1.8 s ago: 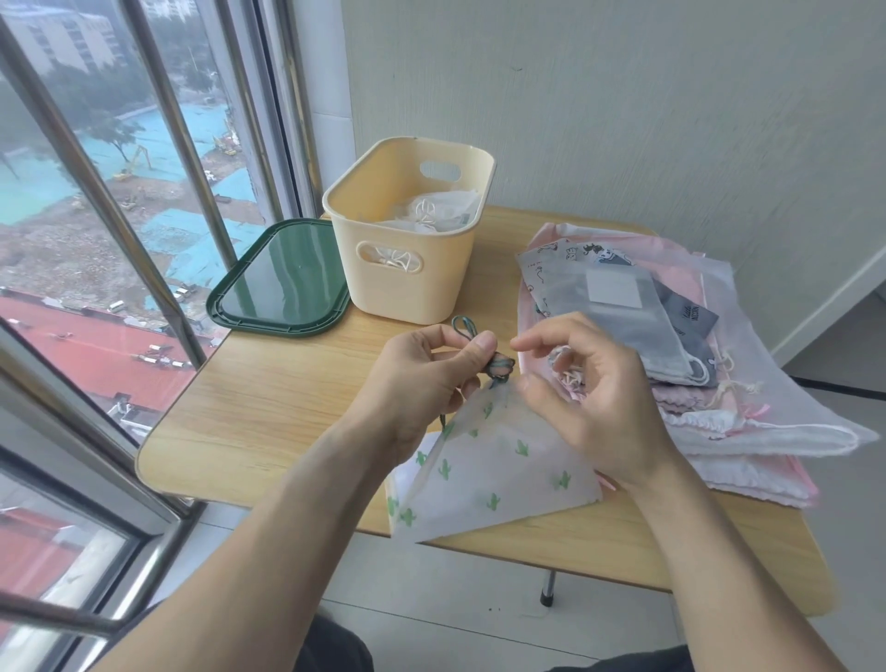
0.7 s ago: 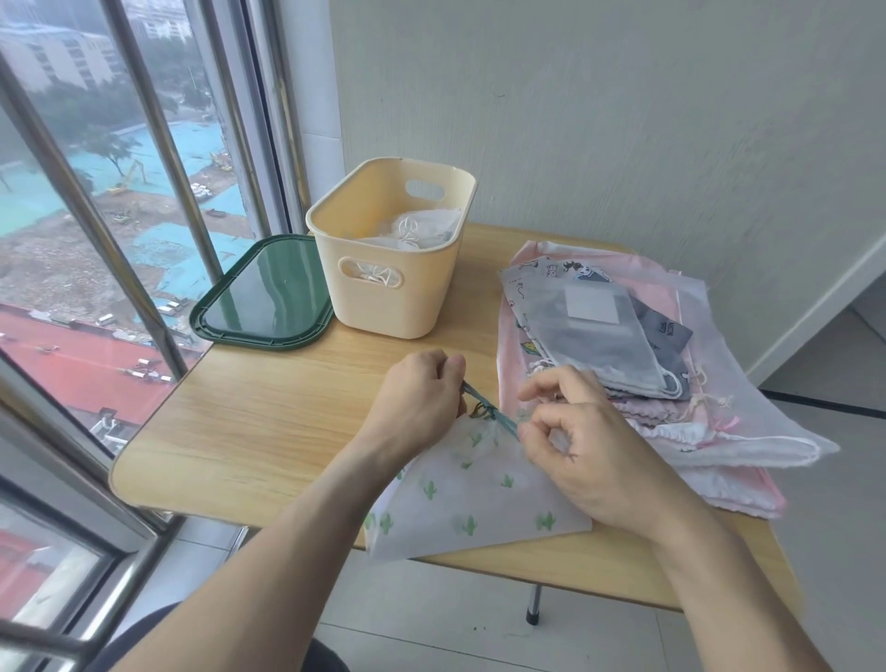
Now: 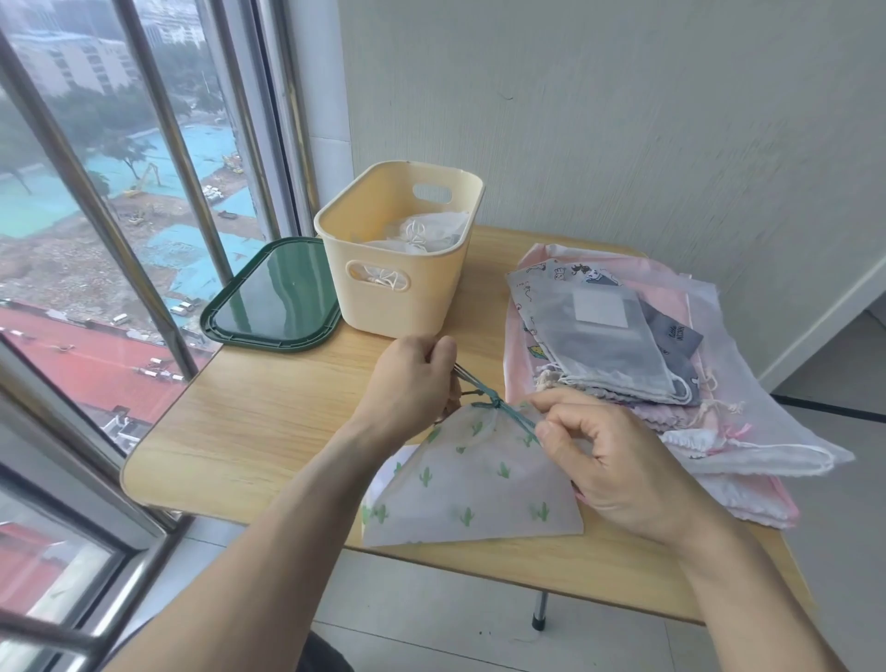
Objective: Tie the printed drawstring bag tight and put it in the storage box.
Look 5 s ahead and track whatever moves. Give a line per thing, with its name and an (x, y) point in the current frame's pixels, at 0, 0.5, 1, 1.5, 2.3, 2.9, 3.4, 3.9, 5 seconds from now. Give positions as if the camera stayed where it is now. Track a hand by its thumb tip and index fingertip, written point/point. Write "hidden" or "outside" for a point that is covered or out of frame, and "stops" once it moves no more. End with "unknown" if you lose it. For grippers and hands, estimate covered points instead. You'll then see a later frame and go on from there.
white cactus-print drawstring bag: (473, 481) (472, 479) (478, 449) (443, 373) (441, 454) (478, 445) (441, 348) (415, 130) hidden
left hand: (445, 341)/(452, 381) (445, 324)/(458, 366) (471, 369)/(471, 372) (402, 309)/(408, 331) (459, 388)/(431, 399) (462, 371)/(480, 384) (407, 306)/(431, 314) (396, 135)/(384, 137) unknown
right hand: (533, 419)/(546, 464) (531, 422)/(552, 462) (542, 363)/(536, 385) (489, 374)/(502, 411) (486, 394)/(486, 403) (534, 348)/(506, 351) (495, 362)/(517, 330) (553, 377)/(538, 350) (498, 374)/(489, 358)

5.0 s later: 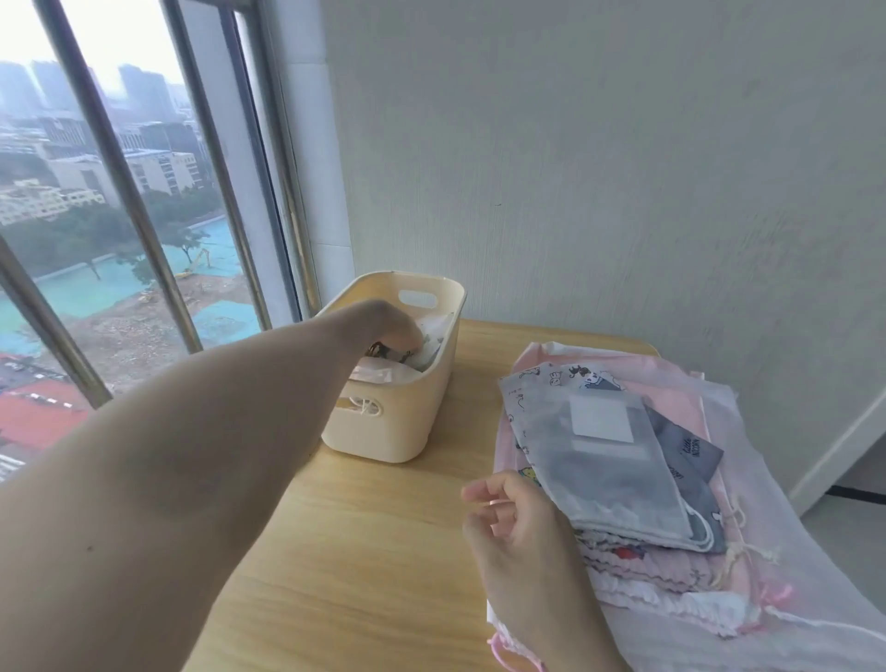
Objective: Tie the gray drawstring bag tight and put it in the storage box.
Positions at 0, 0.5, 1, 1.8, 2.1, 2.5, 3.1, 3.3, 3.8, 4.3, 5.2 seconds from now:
translucent gray drawstring bag with white label: (609, 460) (609, 460) (604, 451) (566, 446) (563, 450) (551, 452) (523, 484) (515, 508) (510, 526) (531, 547) (526, 517)
right hand: (474, 520)/(459, 504) (539, 464)/(537, 461) (651, 544)/(641, 500) (614, 506)/(610, 507) (607, 517)/(623, 529) (624, 509)/(664, 570) (601, 502)/(601, 558) (625, 482)/(642, 533) (598, 529)/(619, 569) (571, 572)/(593, 606) (592, 513)/(610, 558)

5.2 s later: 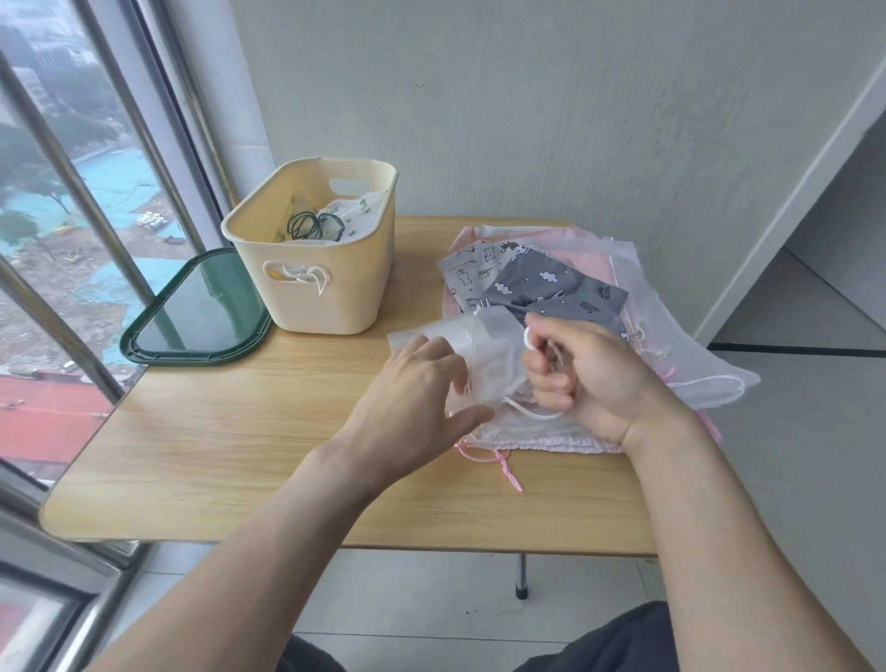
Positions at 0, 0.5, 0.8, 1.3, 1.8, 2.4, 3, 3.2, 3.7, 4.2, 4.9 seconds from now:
translucent gray drawstring bag with white label: (471, 353) (457, 354) (456, 355) (450, 351) (439, 351) (383, 362) (354, 375) (349, 372) (348, 363) stops
left hand: (494, 414)/(466, 394) (464, 375)/(449, 388) (449, 359)/(439, 381) (464, 343)/(467, 361) (471, 359)/(462, 380) (496, 360)/(488, 347) (490, 390)/(453, 351) (472, 392)/(451, 394) (465, 379)/(451, 388) (444, 368)/(440, 369) (461, 362)/(471, 354)
right hand: (521, 322)/(535, 347) (496, 313)/(498, 317) (506, 319)/(523, 325) (473, 364)/(494, 370) (484, 370)/(490, 363) (486, 386)/(460, 368) (470, 349)/(456, 375) (475, 335)/(450, 367) (488, 314)/(468, 350) (473, 317)/(448, 334) (468, 321)/(448, 341)

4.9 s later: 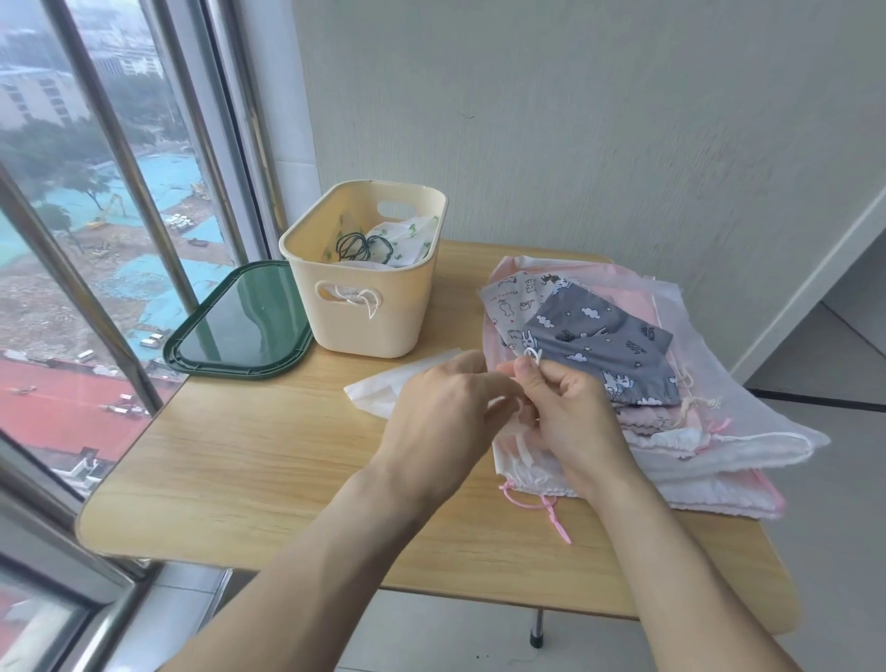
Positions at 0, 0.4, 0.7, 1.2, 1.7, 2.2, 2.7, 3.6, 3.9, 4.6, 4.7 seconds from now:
translucent gray drawstring bag with white label: (395, 385) (425, 359) (427, 361) (401, 391) (389, 387) (391, 393) (400, 395) (427, 440) (447, 427) (433, 476) (434, 476)
left hand: (515, 400)/(526, 393) (487, 375)/(483, 377) (494, 390)/(490, 414) (477, 391)/(491, 419) (456, 386)/(472, 407) (464, 374)/(464, 396) (488, 396)/(480, 413) (497, 441)/(472, 450) (450, 383)/(421, 423) (467, 365)/(460, 418) (474, 382)/(472, 422)
right hand: (520, 357)/(498, 376) (491, 384)/(498, 359) (495, 387)/(511, 359) (486, 420)/(484, 386) (485, 444)/(502, 455) (516, 391)/(522, 413) (540, 387)/(557, 429) (489, 445)/(485, 442) (499, 418)/(500, 425) (479, 438)/(483, 454) (470, 431)/(481, 452)

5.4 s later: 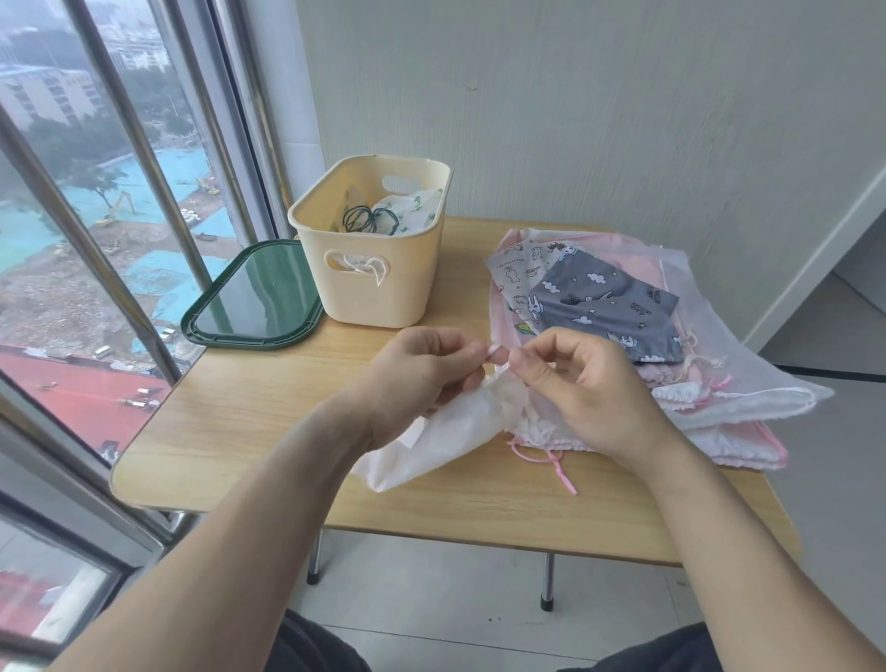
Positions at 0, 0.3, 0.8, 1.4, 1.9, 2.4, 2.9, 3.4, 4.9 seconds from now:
translucent gray drawstring bag with white label: (446, 434) (444, 443) (446, 438) (451, 467) (458, 454) (449, 442) (441, 446) (423, 431) (424, 435)
left hand: (488, 350)/(499, 374) (507, 388)/(514, 407) (480, 364)/(485, 391) (497, 387)/(494, 417) (505, 384)/(503, 396) (481, 353)/(469, 359) (490, 372)/(484, 378) (489, 349)/(487, 354) (467, 340)/(460, 359)
right hand: (513, 354)/(514, 369) (502, 371)/(511, 382) (503, 386)/(501, 383) (511, 402)/(518, 406) (511, 367)/(525, 377) (497, 383)/(500, 377) (477, 396)/(488, 387) (483, 371)/(483, 377) (491, 395)/(505, 413)

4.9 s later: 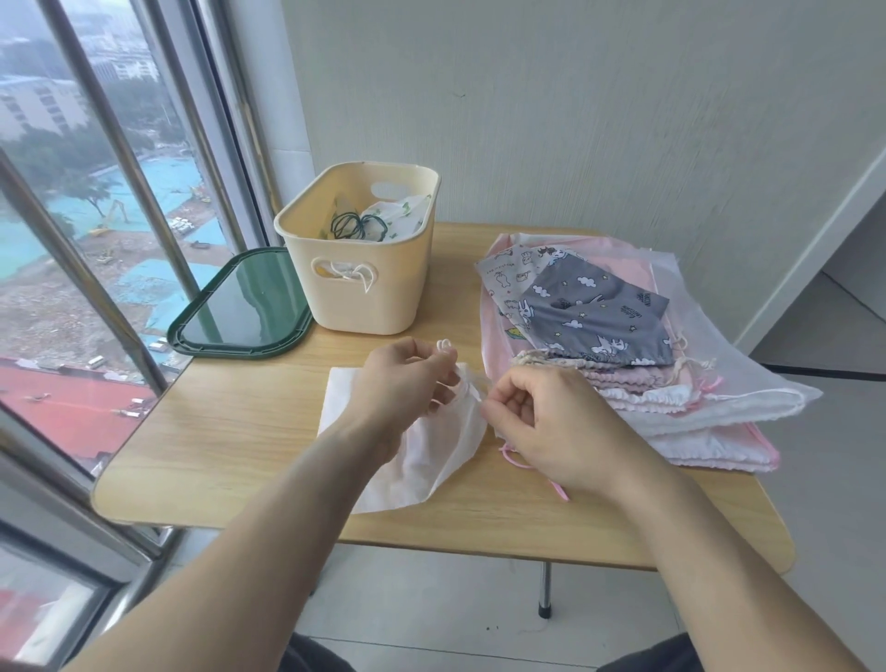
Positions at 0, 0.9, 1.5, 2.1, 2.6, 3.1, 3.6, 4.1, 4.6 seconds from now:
translucent gray drawstring bag with white label: (413, 443) (387, 412) (401, 423) (420, 436) (448, 394) (477, 305) (460, 292) (364, 183) (393, 223)
left hand: (455, 346)/(449, 366) (476, 362)/(470, 379) (454, 342)/(448, 359) (482, 301)/(458, 342) (446, 333)/(462, 326) (453, 314)/(434, 311) (469, 279)/(433, 264) (349, 166)/(323, 151) (362, 232)/(360, 233)
right hand: (480, 402)/(493, 420) (505, 462)/(540, 473) (470, 426)/(505, 468) (495, 349)/(480, 388) (433, 399)/(484, 311) (485, 370)/(480, 305) (475, 323)/(487, 307) (512, 307)/(534, 281) (508, 314)/(522, 285)

